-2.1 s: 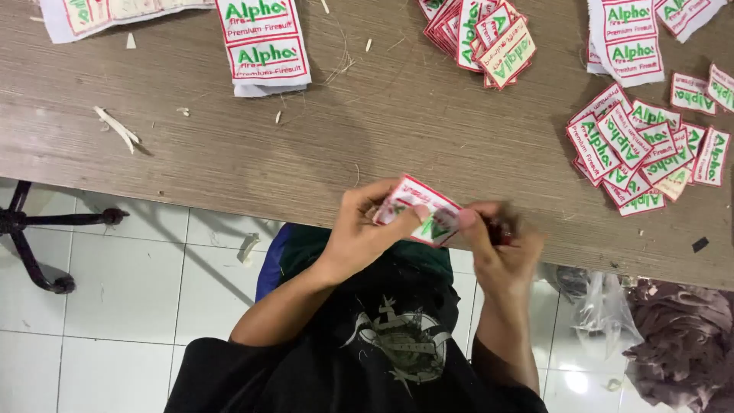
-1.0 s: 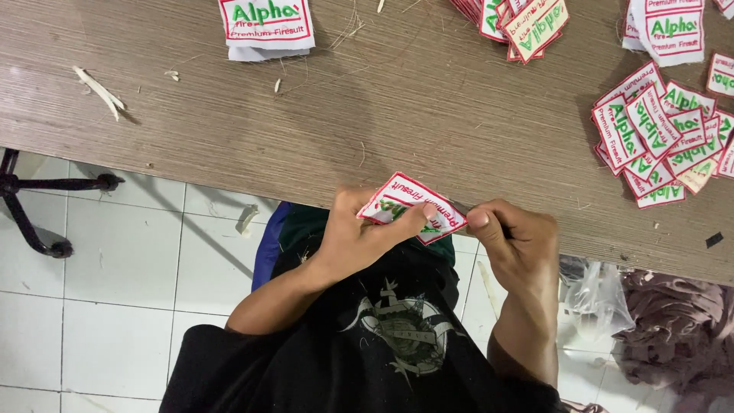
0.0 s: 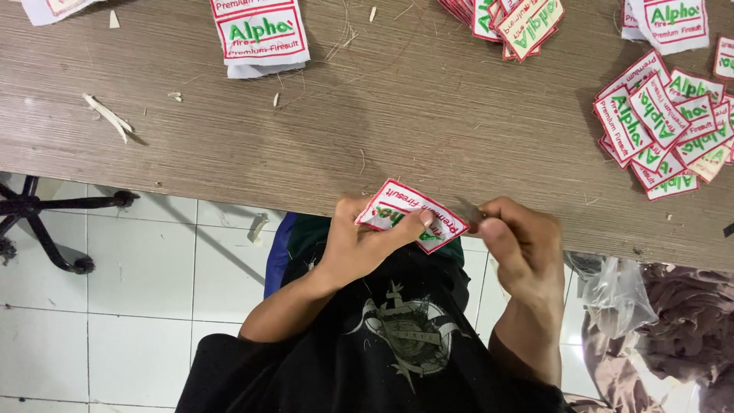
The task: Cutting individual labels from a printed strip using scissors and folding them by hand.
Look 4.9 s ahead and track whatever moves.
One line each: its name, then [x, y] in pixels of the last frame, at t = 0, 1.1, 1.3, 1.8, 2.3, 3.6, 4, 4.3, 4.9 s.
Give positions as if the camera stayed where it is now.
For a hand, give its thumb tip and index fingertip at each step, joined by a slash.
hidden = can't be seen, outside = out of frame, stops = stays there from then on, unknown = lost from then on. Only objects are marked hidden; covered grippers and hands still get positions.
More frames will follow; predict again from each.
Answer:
red-bordered Alpha label: [411, 215] [412, 221] [416, 224] [418, 201] [415, 226] [411, 237] [413, 238] [414, 240] [414, 256]
red-handled thread snips: [481, 218] [481, 226] [493, 215] [476, 216] [456, 221] [465, 219] [466, 228] [462, 226] [472, 224]
left hand: [421, 214]/[395, 243] [431, 219]/[398, 249] [432, 222]/[404, 250] [378, 175]/[383, 141] [403, 202]/[410, 197] [410, 210]/[419, 207] [410, 212]/[417, 214] [410, 213]/[418, 208] [415, 224]/[424, 224]
right hand: [488, 215]/[476, 240] [465, 210]/[462, 241] [465, 236]/[465, 211] [445, 208]/[444, 218] [436, 222]/[467, 209] [450, 215]/[473, 211] [446, 221]/[475, 213] [442, 223]/[466, 215] [475, 227]/[462, 221]

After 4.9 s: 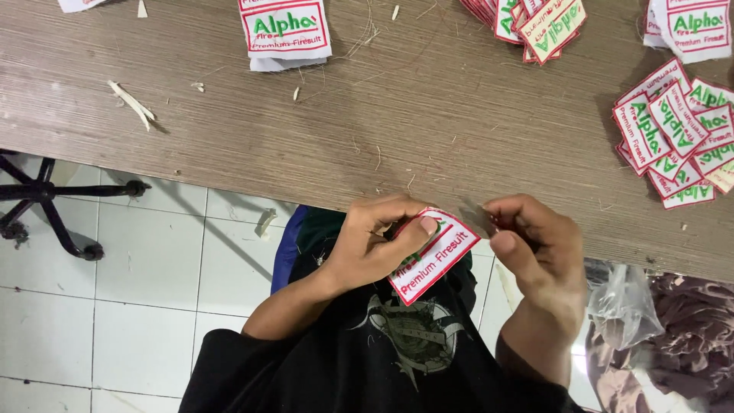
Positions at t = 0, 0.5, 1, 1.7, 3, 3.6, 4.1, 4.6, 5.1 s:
red-bordered Alpha label: [429, 252] [429, 255] [430, 258] [429, 261] [439, 247] [436, 246] [418, 194] [428, 179] [410, 179]
red-handled thread snips: [489, 224] [480, 232] [480, 233] [472, 234] [513, 212] [499, 220] [482, 202] [480, 204] [465, 204]
left hand: [432, 221]/[440, 222] [434, 224]/[442, 220] [438, 228]/[445, 222] [439, 231]/[446, 231] [434, 219]/[443, 210] [380, 158]/[406, 140] [434, 200]/[433, 211] [402, 213]/[379, 164] [426, 220]/[422, 217]
right hand: [491, 227]/[477, 221] [480, 237]/[474, 238] [475, 235]/[468, 238] [470, 235]/[465, 241] [473, 220]/[473, 217] [456, 214]/[457, 215] [454, 198]/[451, 216] [455, 203]/[449, 209] [440, 200]/[438, 211]

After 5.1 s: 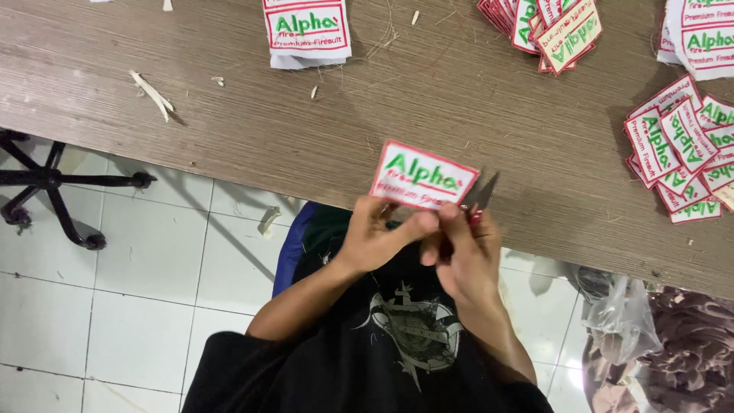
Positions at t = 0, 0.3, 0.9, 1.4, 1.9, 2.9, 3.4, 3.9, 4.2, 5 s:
red-bordered Alpha label: [423, 179] [401, 191] [409, 205] [411, 207] [416, 210] [418, 202] [412, 204] [419, 207] [421, 207] [425, 211]
red-handled thread snips: [476, 206] [481, 217] [485, 218] [492, 222] [493, 217] [505, 209] [473, 230] [477, 233] [474, 228] [504, 220]
left hand: [438, 220]/[435, 217] [426, 204]/[411, 214] [427, 212]/[412, 222] [433, 215]/[415, 228] [433, 218]/[414, 233] [439, 213]/[422, 230] [421, 199]/[408, 245] [435, 212]/[409, 242] [432, 212]/[407, 238] [440, 218]/[421, 240]
right hand: [451, 201]/[449, 212] [497, 218]/[461, 223] [477, 216]/[477, 231] [484, 214]/[482, 235] [489, 215]/[481, 230] [510, 210]/[501, 206] [454, 225]/[482, 218] [457, 225]/[487, 219] [454, 223]/[481, 219] [473, 222]/[499, 207]

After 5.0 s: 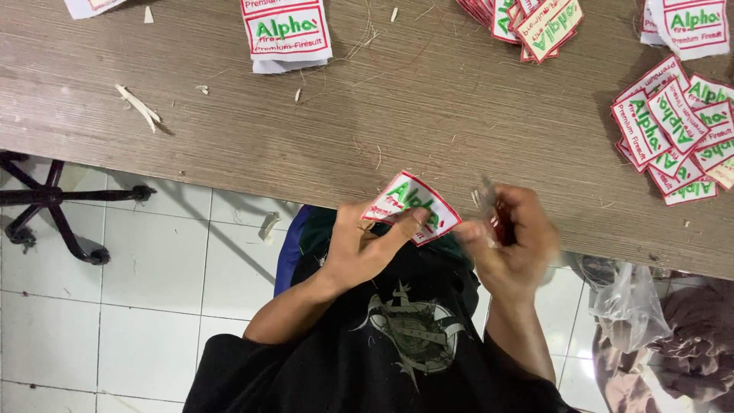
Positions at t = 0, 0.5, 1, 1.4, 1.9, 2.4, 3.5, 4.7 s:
red-bordered Alpha label: [411, 208] [403, 201] [397, 185] [399, 191] [402, 189] [414, 187] [438, 167] [436, 176]
red-handled thread snips: [492, 212] [484, 212] [477, 218] [474, 214] [472, 227] [482, 217] [466, 210] [467, 211]
left hand: [426, 214]/[408, 237] [430, 214]/[423, 216] [427, 211]/[421, 205] [433, 214]/[428, 207] [427, 218]/[423, 208] [432, 205]/[432, 210] [419, 177]/[415, 161] [418, 191]/[405, 162]
right hand: [460, 216]/[487, 200] [442, 202]/[442, 207] [453, 216]/[484, 202] [455, 207]/[475, 206] [454, 224]/[478, 221] [455, 209]/[460, 213] [445, 207]/[473, 207] [441, 210]/[473, 211]

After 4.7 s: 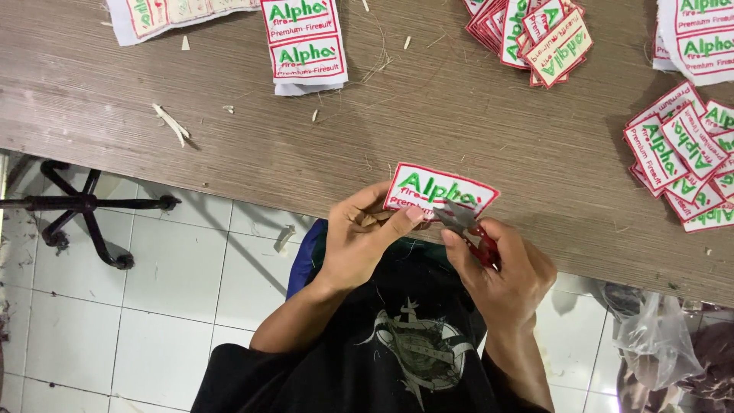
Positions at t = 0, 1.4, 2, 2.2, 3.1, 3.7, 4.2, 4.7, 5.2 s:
red-bordered Alpha label: [440, 195] [462, 207] [454, 190] [460, 188] [465, 193] [456, 199] [458, 207] [437, 219] [431, 222]
red-handled thread snips: [471, 231] [520, 226] [486, 231] [459, 221] [461, 220] [456, 214] [476, 223] [487, 239] [469, 231]
left hand: [422, 209]/[412, 181] [329, 154]/[285, 109] [420, 196]/[422, 182] [426, 199]/[427, 185] [417, 204]/[422, 191] [409, 212]/[415, 197] [409, 216]/[417, 203] [351, 160]/[360, 152] [409, 196]/[389, 148]
right hand: [446, 228]/[478, 230] [482, 218]/[481, 230] [471, 227]/[493, 226] [443, 216]/[467, 215] [440, 220]/[470, 214] [437, 218]/[461, 218] [452, 224]/[471, 228] [459, 212]/[457, 228] [456, 235]/[478, 236]

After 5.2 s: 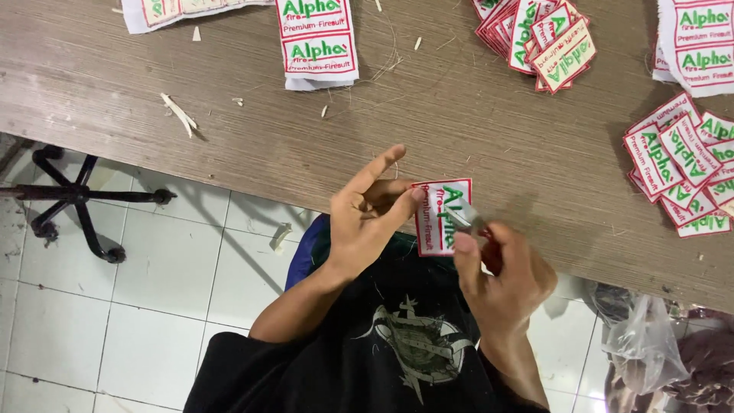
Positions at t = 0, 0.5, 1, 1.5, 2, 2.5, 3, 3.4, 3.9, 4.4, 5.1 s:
red-bordered Alpha label: [443, 218] [446, 239] [428, 224] [436, 233] [433, 233] [425, 239] [433, 249] [439, 243] [445, 241] [442, 239] [433, 244]
red-handled thread snips: [477, 228] [507, 230] [482, 233] [497, 238] [492, 223] [477, 228] [493, 225] [482, 235] [478, 235] [483, 237] [486, 238]
left hand: [422, 191]/[403, 144] [423, 211]/[408, 157] [431, 215]/[439, 208] [384, 174]/[392, 163] [423, 208]/[419, 178] [425, 211]/[433, 202] [433, 218]/[440, 211] [436, 224]/[447, 205] [429, 227]/[440, 212] [426, 223]/[436, 207] [435, 222]/[443, 209]
right hand: [465, 232]/[486, 234] [475, 232]/[503, 218] [464, 230]/[480, 237] [475, 220]/[469, 233] [470, 214]/[465, 227] [456, 224]/[483, 229] [472, 229]/[492, 235] [461, 232]/[488, 242] [458, 235]/[484, 243] [461, 235]/[490, 243] [466, 234]/[501, 241]

